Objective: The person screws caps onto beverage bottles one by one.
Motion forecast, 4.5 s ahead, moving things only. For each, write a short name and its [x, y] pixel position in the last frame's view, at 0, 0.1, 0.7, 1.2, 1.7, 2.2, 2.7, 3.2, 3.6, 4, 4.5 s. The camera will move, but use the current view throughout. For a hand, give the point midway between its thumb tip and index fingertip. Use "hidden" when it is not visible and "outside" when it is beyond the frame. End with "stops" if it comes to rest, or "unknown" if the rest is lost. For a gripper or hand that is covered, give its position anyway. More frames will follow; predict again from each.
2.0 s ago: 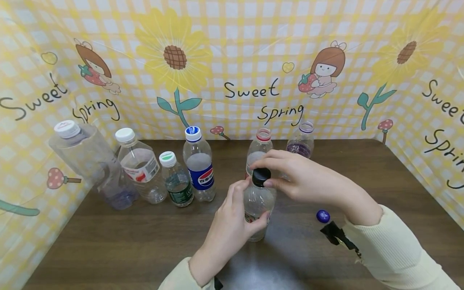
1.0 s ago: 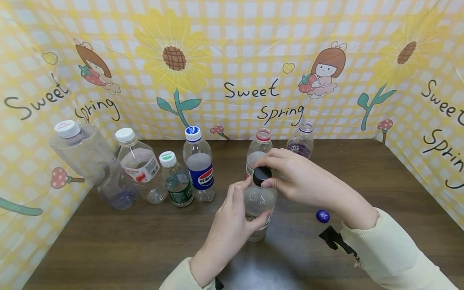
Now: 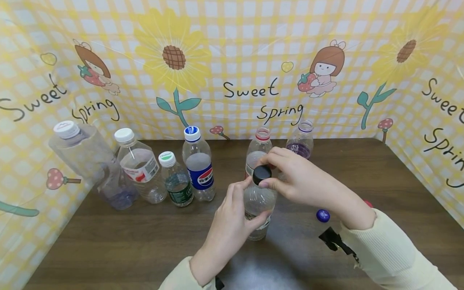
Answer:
black bottle cap: [262, 175] [262, 175] [262, 174] [258, 169] [245, 158] [237, 149] [236, 143] [235, 139] [233, 138] stops
clear tea bottle with white label: [258, 210] [258, 210] [259, 209] [257, 204] [245, 192] [238, 183] [237, 177] [236, 173] [234, 171] [233, 170] [230, 172]
left hand: [251, 195] [251, 195] [253, 194] [249, 188] [237, 177] [230, 167] [230, 162] [229, 158] stops
right hand: [251, 177] [251, 177] [257, 176] [285, 176] [330, 183] [356, 195] [357, 201] [354, 206] stops

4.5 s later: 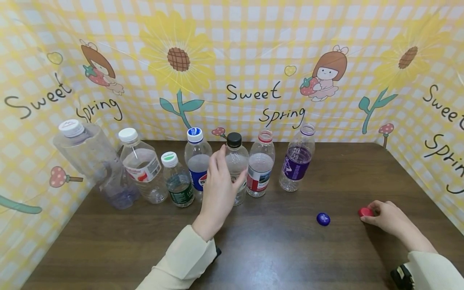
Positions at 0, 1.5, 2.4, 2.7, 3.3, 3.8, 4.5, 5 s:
red bottle cap: [366, 213] [367, 195] [342, 191] [340, 191] [336, 187] [330, 178] [299, 171] [277, 173]
clear bottle with red and white label: [261, 167] [261, 167] [261, 167] [269, 158] [275, 165] [271, 181] [264, 204] [261, 209]
left hand: [228, 158] [260, 150] [260, 138] [259, 139] [267, 146] [266, 157] [254, 181] [251, 188]
right hand: [356, 212] [357, 195] [329, 192] [326, 193] [323, 189] [317, 179] [286, 172] [264, 173]

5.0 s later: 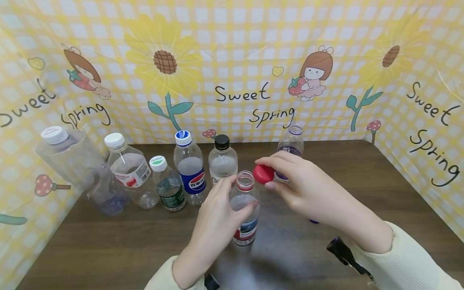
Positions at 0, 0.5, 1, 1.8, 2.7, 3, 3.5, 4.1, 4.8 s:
red bottle cap: [263, 174] [253, 178] [250, 180] stops
right hand: [252, 174] [245, 177] [242, 178] [241, 186] [238, 182] [242, 180] [235, 184] [240, 183] [239, 186]

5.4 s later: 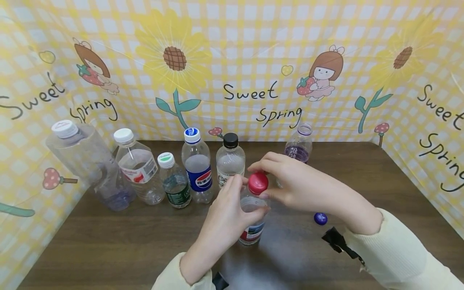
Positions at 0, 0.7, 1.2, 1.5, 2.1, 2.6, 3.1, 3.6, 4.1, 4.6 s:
red bottle cap: [258, 183] [258, 184] [258, 183] [259, 183] [259, 184] [259, 183] [260, 179] [263, 156] [270, 142] [274, 135]
clear bottle with red and white label: [253, 213] [253, 214] [253, 214] [254, 214] [254, 215] [255, 215] [256, 213] [263, 198] [267, 179] [272, 171]
left hand: [252, 197] [253, 196] [253, 197] [253, 196] [253, 197] [253, 196] [254, 190] [258, 168] [263, 152] [267, 146]
right hand: [247, 184] [247, 186] [247, 185] [248, 185] [249, 185] [259, 174] [300, 180] [314, 202] [312, 216] [308, 218]

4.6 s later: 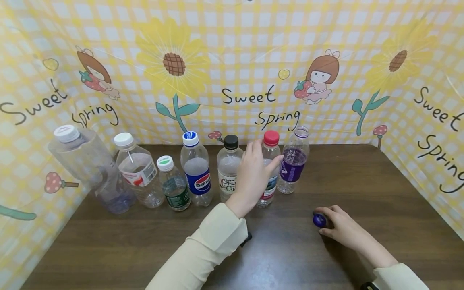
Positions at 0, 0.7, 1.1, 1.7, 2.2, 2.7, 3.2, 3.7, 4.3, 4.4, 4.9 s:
purple bottle cap: [319, 220] [320, 221] [320, 221] [321, 222] [325, 219] [333, 210] [336, 208] [338, 206] [342, 196] [343, 193] [347, 177]
clear bottle with purple label: [293, 163] [293, 163] [293, 163] [293, 163] [293, 163] [293, 163] [293, 163] [302, 150] [306, 158] [309, 162] [314, 178]
left hand: [264, 148] [263, 146] [263, 146] [264, 142] [282, 137] [304, 141] [301, 137] [293, 142] [298, 149] [301, 151] [308, 167]
right hand: [307, 220] [306, 222] [306, 222] [306, 222] [310, 219] [318, 211] [320, 209] [321, 206] [326, 196] [327, 194] [329, 178]

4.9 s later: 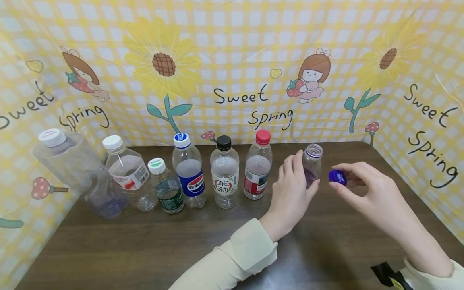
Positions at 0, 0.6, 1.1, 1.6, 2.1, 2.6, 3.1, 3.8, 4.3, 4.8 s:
purple bottle cap: [337, 178] [320, 167] [298, 167] [281, 172] [268, 178] [255, 180] [249, 184] [247, 187] [248, 186] [250, 184]
clear bottle with purple label: [307, 177] [296, 194] [276, 202] [261, 209] [251, 213] [246, 216] stops
left hand: [301, 166] [293, 182] [273, 189] [257, 195] [246, 197] [239, 200] [240, 203] stops
right hand: [321, 177] [305, 167] [283, 168] [266, 172] [254, 177] [242, 180] [238, 182] [236, 184] [234, 186] [237, 190]

